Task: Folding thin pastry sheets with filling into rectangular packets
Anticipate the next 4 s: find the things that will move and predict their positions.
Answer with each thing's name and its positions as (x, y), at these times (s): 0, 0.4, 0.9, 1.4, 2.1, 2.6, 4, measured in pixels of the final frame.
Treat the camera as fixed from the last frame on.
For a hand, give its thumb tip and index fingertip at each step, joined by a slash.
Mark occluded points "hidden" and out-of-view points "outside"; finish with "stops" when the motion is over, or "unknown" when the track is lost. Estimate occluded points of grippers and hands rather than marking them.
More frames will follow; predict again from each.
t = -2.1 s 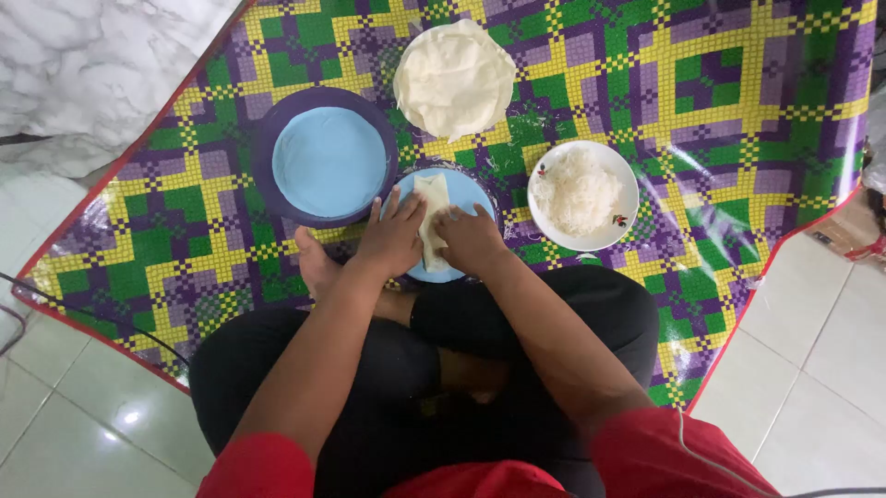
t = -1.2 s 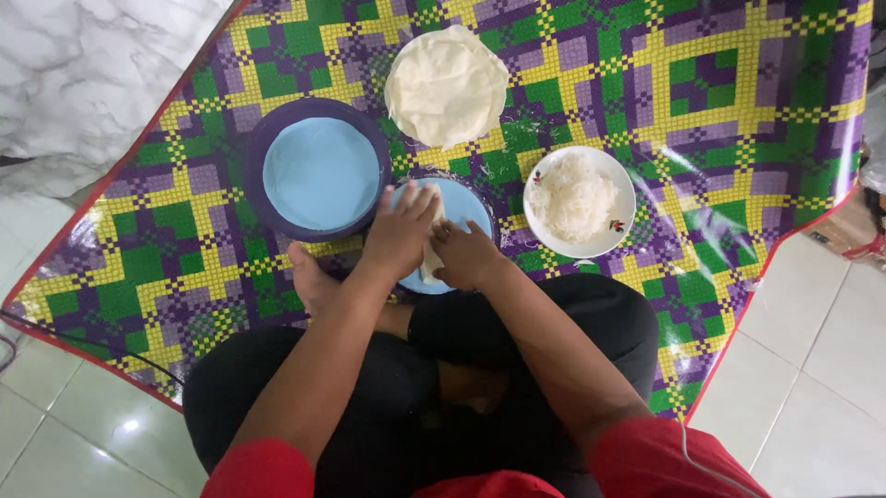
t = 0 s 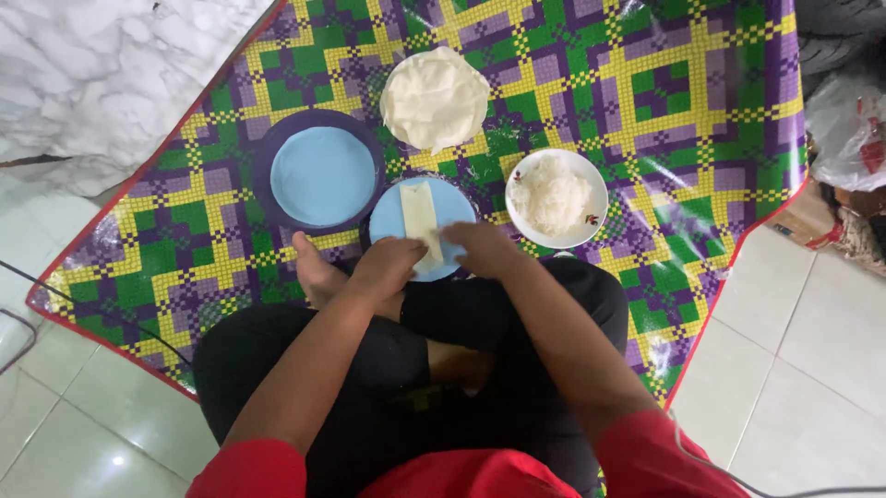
left hand: (422, 272)/(425, 244) (415, 261)/(428, 238) (426, 258)/(432, 252) (420, 242)/(422, 255) (420, 246)/(424, 237) (419, 240)/(423, 237) (411, 230)/(409, 225)
right hand: (457, 258)/(443, 233) (452, 269)/(431, 244) (440, 274)/(432, 245) (438, 257)/(441, 247) (435, 250)/(436, 242) (434, 240)/(438, 232) (437, 230)/(441, 226)

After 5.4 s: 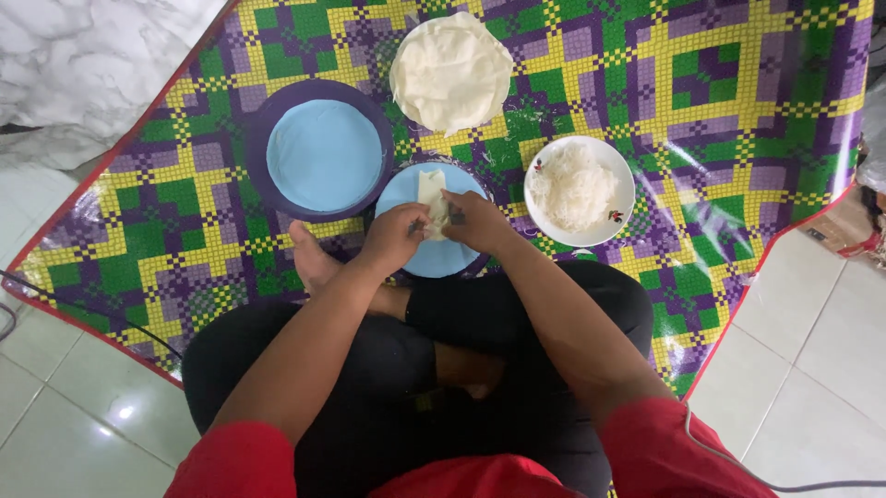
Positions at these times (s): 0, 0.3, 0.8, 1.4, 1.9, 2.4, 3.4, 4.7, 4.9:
left hand: (426, 228)/(429, 220) (427, 228)/(428, 222) (425, 226)/(425, 224) (418, 223)/(419, 218) (417, 225)/(417, 215) (417, 223)/(412, 217) (415, 220)/(417, 218) (420, 218)/(424, 207) (417, 224)/(413, 212)
right hand: (447, 229)/(442, 189) (445, 230)/(435, 195) (447, 233)/(435, 211) stops

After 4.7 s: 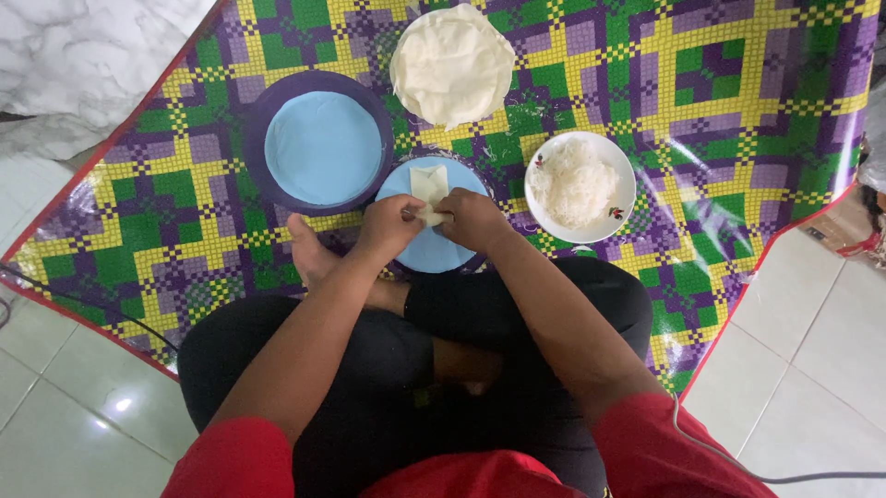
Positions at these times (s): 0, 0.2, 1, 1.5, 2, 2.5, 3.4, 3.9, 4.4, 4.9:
left hand: (419, 213)/(423, 202) (416, 219)/(412, 207) (411, 217)/(410, 209) (416, 219)/(411, 209) (412, 218)/(409, 211) (421, 233)/(418, 216) (423, 232)/(423, 217) (419, 226)/(421, 216) stops

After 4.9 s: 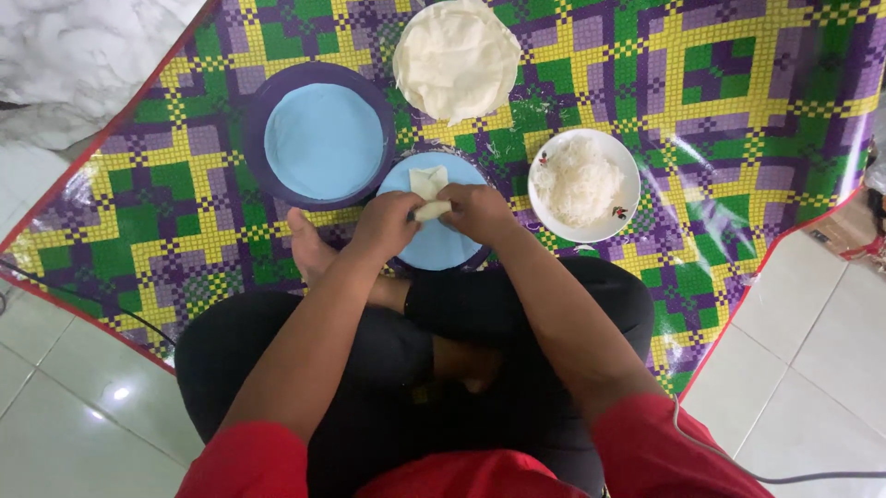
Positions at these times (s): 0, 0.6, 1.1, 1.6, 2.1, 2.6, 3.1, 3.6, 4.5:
left hand: (423, 219)/(424, 203) (423, 211)/(416, 203) (421, 210)/(414, 206) (418, 210)/(414, 208) (420, 206)/(419, 209) (408, 206)/(414, 201) stops

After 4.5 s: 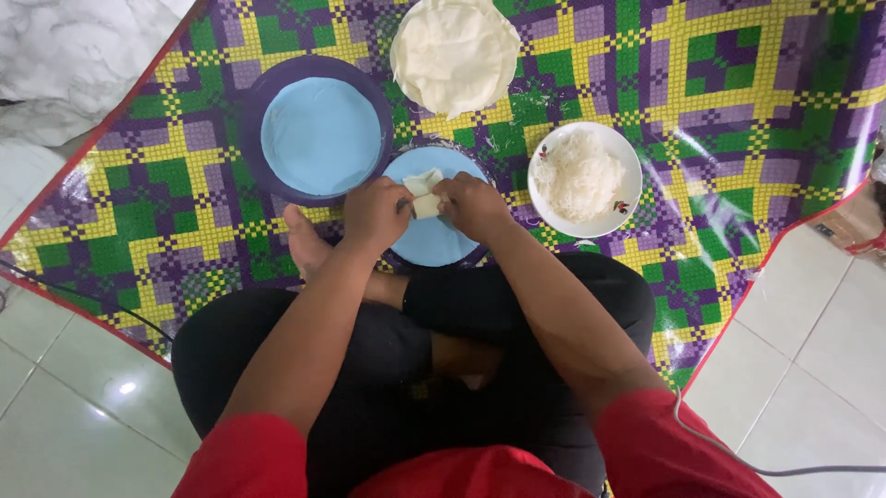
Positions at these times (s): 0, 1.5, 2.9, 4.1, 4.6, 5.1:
filled pastry sheet packet: (425, 198) (430, 195) (434, 199) (410, 209) stops
left hand: (406, 201)/(409, 201) (419, 205)/(418, 196) (424, 215)/(422, 202) (395, 200)/(392, 182) (407, 195)/(405, 186) (404, 196)/(397, 173)
right hand: (442, 204)/(439, 194) (445, 197)/(439, 190) (443, 197)/(448, 184) (422, 207)/(423, 188) (416, 189)/(415, 182) (451, 161)/(443, 147)

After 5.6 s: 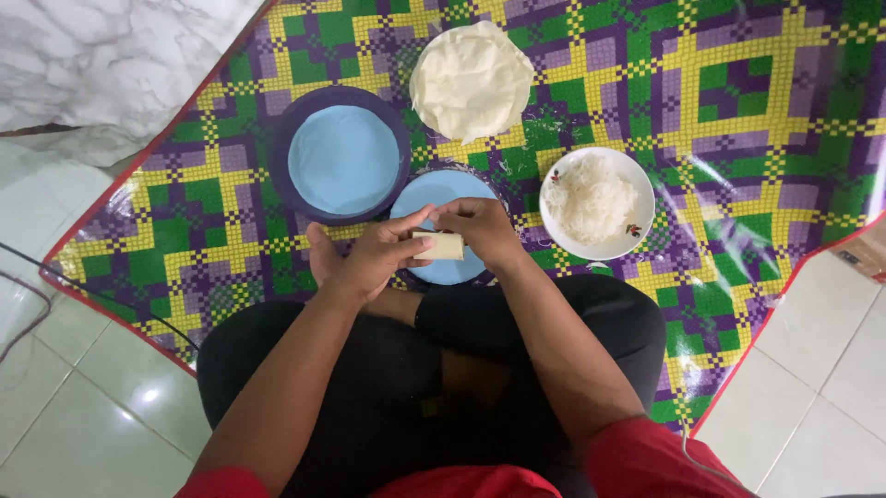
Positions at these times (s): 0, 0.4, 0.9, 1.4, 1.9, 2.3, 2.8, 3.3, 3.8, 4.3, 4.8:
filled pastry sheet packet: (438, 246) (430, 229) (455, 225) (446, 217) (445, 222) (446, 223) (440, 216) stops
left hand: (428, 242)/(425, 212) (419, 224)/(414, 194) (441, 222)/(438, 193) (430, 215)/(429, 191) (433, 217)/(434, 203) (436, 218)/(436, 206) (432, 213)/(428, 202) (435, 216)/(429, 204) (434, 216)/(427, 204) (430, 211)/(425, 202) (439, 219)/(428, 193)
right hand: (438, 216)/(434, 215) (602, 177)/(598, 163) (554, 183)/(547, 175) (480, 211)/(477, 203) (472, 211)/(471, 206) (467, 216)/(471, 212) (465, 203)/(463, 205) (461, 203)/(460, 210) (466, 201)/(458, 206) (452, 218)/(451, 191) (455, 221)/(450, 201)

